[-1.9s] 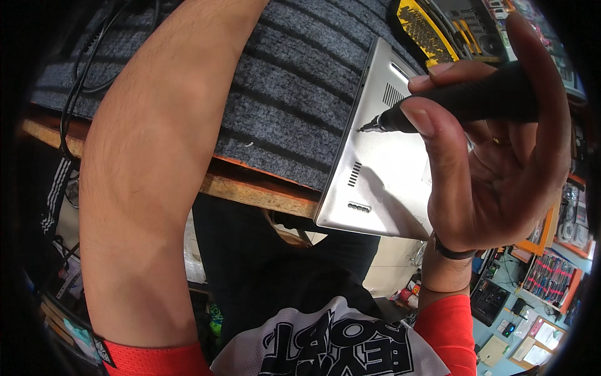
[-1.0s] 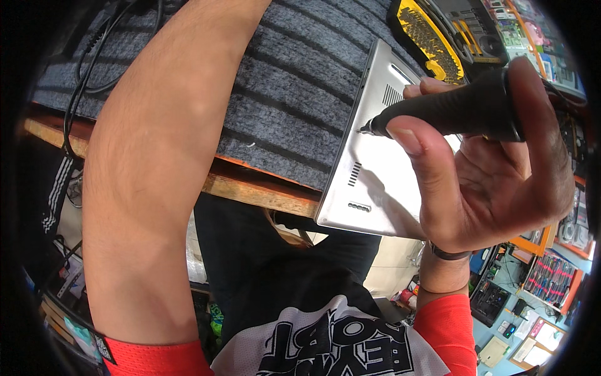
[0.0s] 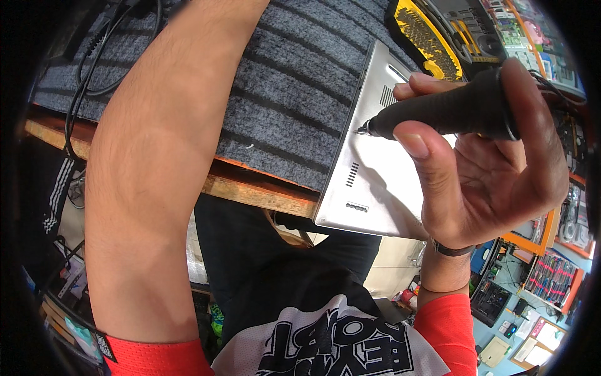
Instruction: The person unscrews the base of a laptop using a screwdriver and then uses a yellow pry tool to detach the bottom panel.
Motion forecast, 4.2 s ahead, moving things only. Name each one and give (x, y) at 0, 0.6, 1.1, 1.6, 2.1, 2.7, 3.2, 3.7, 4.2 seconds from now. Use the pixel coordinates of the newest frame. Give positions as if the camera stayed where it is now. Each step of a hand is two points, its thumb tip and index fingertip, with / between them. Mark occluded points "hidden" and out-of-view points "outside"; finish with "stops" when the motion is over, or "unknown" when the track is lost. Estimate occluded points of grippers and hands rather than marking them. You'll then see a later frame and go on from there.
black precision screwdriver: (443, 111) (430, 100) (415, 108) (419, 107) (481, 133) (524, 158) (486, 182) (466, 213) (481, 253)
right hand: (398, 127)/(515, 44) (391, 101)/(442, 74) (397, 131)/(369, 73) (417, 107)/(385, 77) (399, 69)/(390, 56) (519, 172)/(530, 145) (488, 196)/(493, 185) (476, 229)/(477, 213) (493, 261)/(509, 253)

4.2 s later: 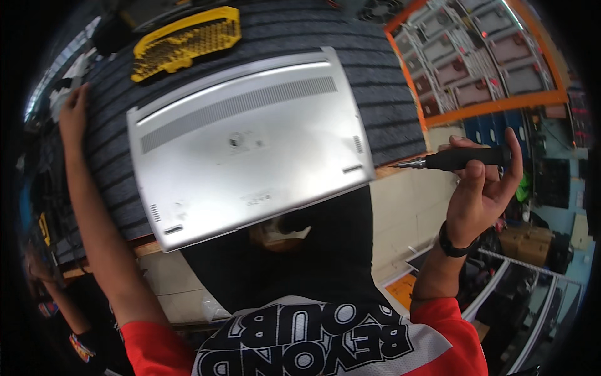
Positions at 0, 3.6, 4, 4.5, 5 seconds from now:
black precision screwdriver: (451, 159) (426, 189) stops
left hand: (86, 86)/(83, 90) (79, 92)/(77, 88) (88, 82)/(85, 84) (91, 77)/(88, 78) (66, 111)/(60, 93)
right hand: (472, 163)/(504, 130) (416, 199)/(446, 176) (440, 195)/(433, 166) (436, 193)/(427, 175) (434, 195)/(426, 176)

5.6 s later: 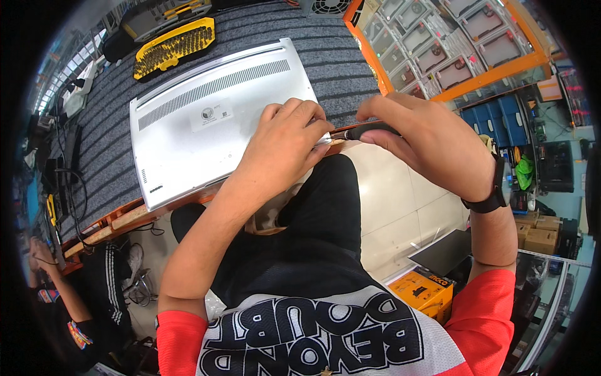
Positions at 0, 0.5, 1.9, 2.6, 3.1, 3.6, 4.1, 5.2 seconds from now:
black precision screwdriver: (367, 131) (367, 135) (385, 53) (392, 62) (405, 67) (410, 80) (327, 165) (302, 193)
left hand: (323, 148)/(327, 131) (324, 145)/(327, 135) (186, 61)/(188, 49) (110, 85)/(107, 79) (109, 84)/(108, 78) (115, 80)/(114, 82) (111, 79)/(109, 77) (108, 81)/(106, 75)
right hand: (379, 143)/(369, 123) (378, 143)/(368, 125) (400, 68)/(398, 50) (406, 75)/(408, 66) (416, 76)/(422, 62) (419, 83)/(435, 57) (328, 178)/(391, 151) (305, 199)/(297, 205)

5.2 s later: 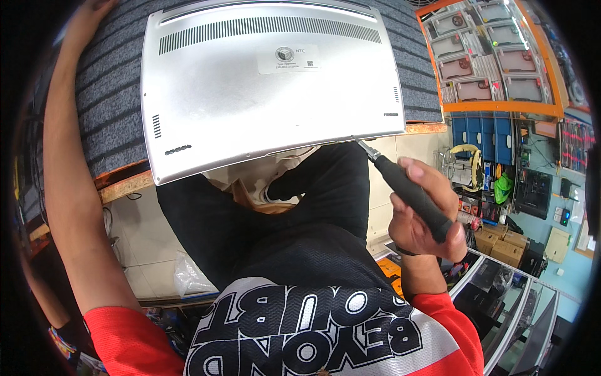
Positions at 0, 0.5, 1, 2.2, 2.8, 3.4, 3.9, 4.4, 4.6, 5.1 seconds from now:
black precision screwdriver: (406, 189) (395, 194) (405, 177) (399, 182) (410, 173) (405, 159) (403, 154) stops
silver laptop: (277, 77) (277, 77) (277, 77) (279, 81) (278, 81) (282, 75) (284, 70) (283, 69) (275, 59) (275, 59)
left hand: (110, 5)/(108, 1) (109, 7)/(108, 2) outside (272, 64)/(283, 9) (278, 67)/(280, 11) (292, 51)/(295, 4) (296, 48)/(296, 1) (291, 36)/(302, 0) (313, 107)/(327, 83) (338, 128)/(345, 116)
right hand: (383, 190)/(434, 210) (380, 221)/(417, 189) (379, 185)/(435, 203) (401, 262)/(409, 176) (382, 225)/(411, 193) (417, 185)/(425, 154) (419, 179)/(421, 152) (416, 179)/(419, 152) (417, 179)/(421, 153) (420, 175)/(414, 155)

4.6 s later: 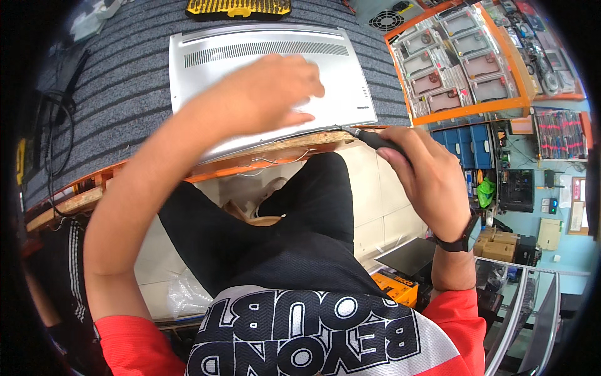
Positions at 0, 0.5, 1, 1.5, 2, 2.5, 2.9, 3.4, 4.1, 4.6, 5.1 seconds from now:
black precision screwdriver: (375, 141) (373, 139) (386, 143) (436, 119) (406, 82) (409, 97) (429, 141) (317, 184) (315, 181) (299, 179) (299, 188)
left hand: (304, 116)/(314, 96) (323, 132)/(328, 123) (326, 132)/(328, 125) (297, 95)/(297, 88) (129, 20)/(124, 20) (128, 17)/(125, 20) (188, 10)/(186, 4) (217, 48)/(213, 22) stops
right hand: (387, 160)/(387, 138) (390, 157)/(382, 140) (389, 162)/(380, 141) (445, 137)/(452, 121) (421, 95)/(416, 87) (425, 104)/(422, 96) (461, 156)/(455, 137) (309, 224)/(326, 193) (306, 219)/(320, 187) (291, 221)/(325, 241) (290, 235)/(324, 261)

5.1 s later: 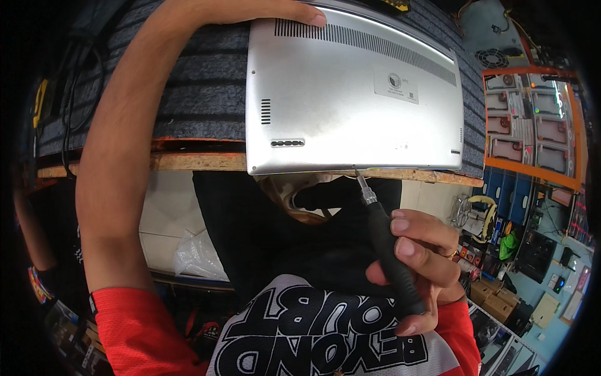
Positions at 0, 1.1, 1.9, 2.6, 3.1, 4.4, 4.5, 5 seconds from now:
black precision screwdriver: (387, 244) (388, 242) (401, 216) (396, 211) (396, 210) (398, 240) (395, 219) (393, 205)
silver laptop: (366, 93) (366, 94) (371, 95) (372, 94) (373, 94) (371, 105) stops
left hand: (319, 21)/outside (320, 21)/outside (326, 19)/outside (326, 17)/outside (325, 16)/outside (344, 175)/(354, 164) (343, 176)/(351, 167) (349, 169)/(353, 163)
right hand: (356, 285)/(395, 340) (363, 286)/(394, 317) (408, 244)/(413, 209) (409, 235)/(406, 208) (411, 236)/(405, 209) (405, 266)/(386, 247) (416, 256)/(404, 230) (414, 258)/(398, 233)

